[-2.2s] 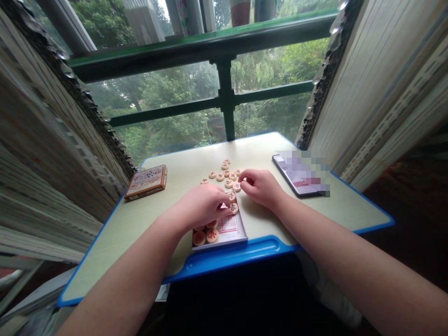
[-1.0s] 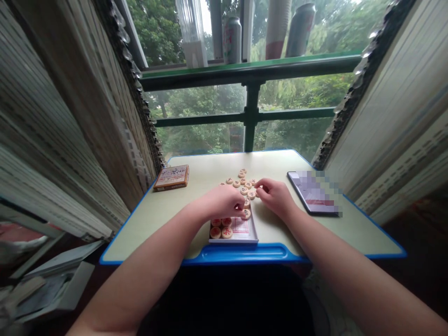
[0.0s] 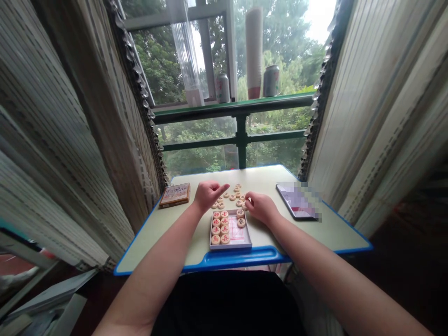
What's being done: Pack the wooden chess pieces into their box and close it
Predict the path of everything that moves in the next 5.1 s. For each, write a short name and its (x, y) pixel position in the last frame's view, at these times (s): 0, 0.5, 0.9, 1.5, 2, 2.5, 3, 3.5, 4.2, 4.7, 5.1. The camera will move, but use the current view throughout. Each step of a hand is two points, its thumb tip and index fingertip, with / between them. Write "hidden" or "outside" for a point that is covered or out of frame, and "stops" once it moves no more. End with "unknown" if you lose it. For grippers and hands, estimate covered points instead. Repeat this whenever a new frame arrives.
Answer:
left hand: (228, 184)/(217, 197) (205, 205)/(201, 216) (206, 200)/(203, 208) (200, 198)/(199, 203) (198, 196)/(199, 202) (200, 195)/(200, 206) (210, 196)/(207, 209) (215, 195)/(208, 207) (216, 198)/(211, 208) (229, 210)/(234, 209) (226, 206)/(225, 210)
right hand: (248, 201)/(246, 200) (257, 195)/(255, 196) (249, 195)/(246, 195) (245, 199)/(241, 201) (243, 199)/(243, 202) (244, 206)/(242, 204) (249, 200)/(247, 196) (250, 200)/(249, 197) (242, 218)/(240, 213) (242, 227)/(240, 226) (242, 226)/(238, 225)

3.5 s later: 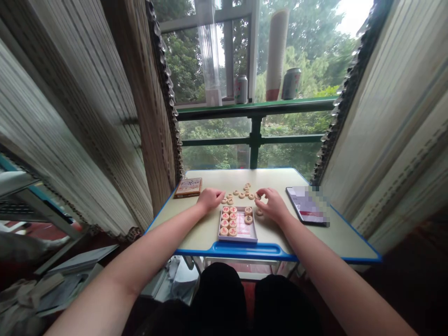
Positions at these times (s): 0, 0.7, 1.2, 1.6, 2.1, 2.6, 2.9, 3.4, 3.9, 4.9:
round wooden chess piece with black character: (248, 219) (248, 218) (248, 219) (248, 218) (248, 217) (248, 217) (249, 216) (247, 216) (241, 212) (241, 212)
left hand: (225, 191)/(218, 201) (225, 194)/(220, 203) (238, 205)/(242, 206) (235, 201)/(234, 206) (233, 201)/(231, 206) (230, 199)/(227, 205) (229, 197)/(225, 204) (229, 197)/(224, 204) (219, 189)/(215, 199) (225, 195)/(219, 204)
right hand: (258, 199)/(257, 196) (249, 215)/(248, 210) (249, 222)/(247, 221) (249, 222)/(245, 220) (250, 218)/(247, 217) (246, 220)/(246, 220) (245, 220)/(245, 218) (248, 218)/(245, 216) (252, 215)/(258, 219) (251, 209)/(252, 212)

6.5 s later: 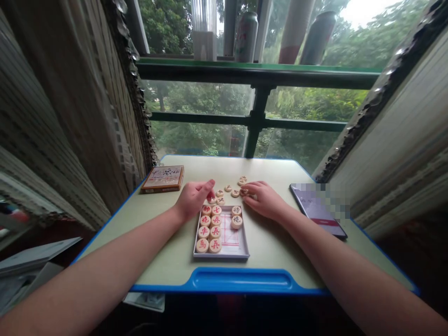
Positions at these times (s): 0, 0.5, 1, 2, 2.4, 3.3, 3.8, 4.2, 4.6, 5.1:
round wooden chess piece with black character: (244, 192) (241, 189) (233, 199) (232, 201) (236, 230) (234, 239) (236, 245) (237, 244) (238, 244) (237, 240)
left hand: (214, 180)/(213, 199) (223, 190)/(221, 197) (231, 199)/(233, 201) (229, 209)/(233, 194) (235, 235)/(239, 226) (236, 244)/(234, 240) (238, 247)/(232, 249) (238, 258)/(236, 254) (241, 264)/(236, 253) (240, 254)/(234, 245)
right hand: (244, 197)/(239, 190) (243, 195)/(238, 187) (235, 207)/(236, 192) (235, 208)/(235, 197) (246, 184)/(249, 186) (250, 188)/(253, 192) (249, 188)/(251, 192) (253, 182)/(256, 186) (251, 184)/(255, 189) (250, 188)/(252, 194)

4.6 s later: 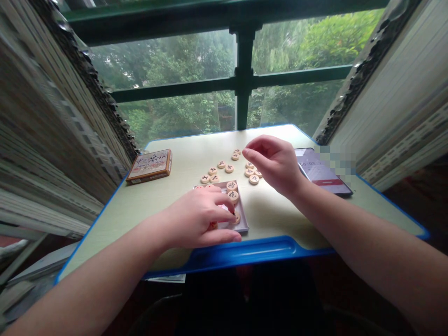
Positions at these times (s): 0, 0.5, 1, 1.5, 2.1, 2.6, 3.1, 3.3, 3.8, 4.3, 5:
round wooden chess piece with black character: (235, 218) (234, 214) (237, 210) stops
round wooden chess piece with black character: (249, 165) (249, 165) (249, 165) (249, 165) (249, 165) (249, 165) (249, 165) (249, 165) (249, 165) (249, 165) (251, 152)
left hand: (239, 237)/(235, 227) (238, 228)/(233, 219) (237, 226)/(237, 220) (240, 228)/(237, 218) (242, 217)/(231, 217) (238, 210)/(224, 212) (206, 168)/(216, 192) (192, 156)/(211, 184) (181, 154)/(211, 181) (184, 155)/(211, 181) (200, 162)/(207, 183)
right hand: (241, 151)/(247, 156) (241, 156)/(244, 162) (239, 160)/(242, 166) (241, 158)/(244, 165) (240, 162)/(243, 167) (240, 162)/(242, 167) (247, 153)/(248, 158) (247, 162)/(247, 165) (263, 154)/(258, 156) (254, 160)/(248, 159) (246, 152)/(245, 151)

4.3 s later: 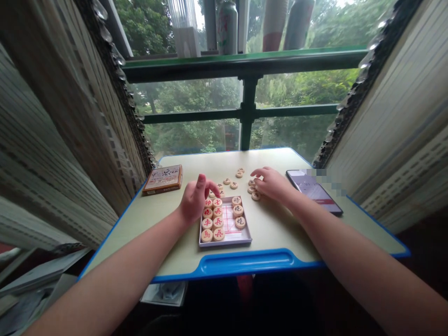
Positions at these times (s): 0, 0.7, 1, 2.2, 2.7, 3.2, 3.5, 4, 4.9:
round wooden chess piece with black character: (251, 183) (254, 172) (237, 187) (230, 189) (232, 195) (241, 222) stops
left hand: (202, 174)/(220, 196) (213, 180)/(216, 197) (232, 197)/(225, 199) (232, 199)/(231, 188) (230, 201)/(232, 194) (240, 226)/(240, 224) (239, 224)/(237, 222) stops
right hand: (256, 179)/(250, 177) (250, 172)/(248, 171) (237, 191)/(235, 185) (232, 196)/(232, 187) (247, 162)/(242, 176) (251, 159)/(247, 174) (246, 163)/(243, 178) (252, 159)/(250, 172) (235, 186)/(232, 180)

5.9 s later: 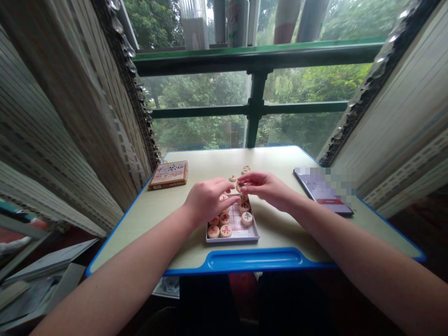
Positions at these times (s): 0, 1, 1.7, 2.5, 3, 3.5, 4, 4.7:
round wooden chess piece with black character: (239, 187) (238, 188) (251, 230) (250, 230) (252, 228) (253, 226) (242, 224) (243, 230)
left hand: (239, 197)/(234, 191) (239, 194)/(239, 185) (255, 235)/(256, 230) (250, 236)/(243, 230) (253, 236)/(248, 232) (254, 232)/(248, 228) (246, 227)/(235, 225) (246, 236)/(237, 232)
right hand: (241, 190)/(238, 180) (243, 184)/(244, 182) (264, 159)/(252, 165) (261, 161)/(255, 171) (261, 161)/(256, 172) (256, 166)/(253, 176) stops

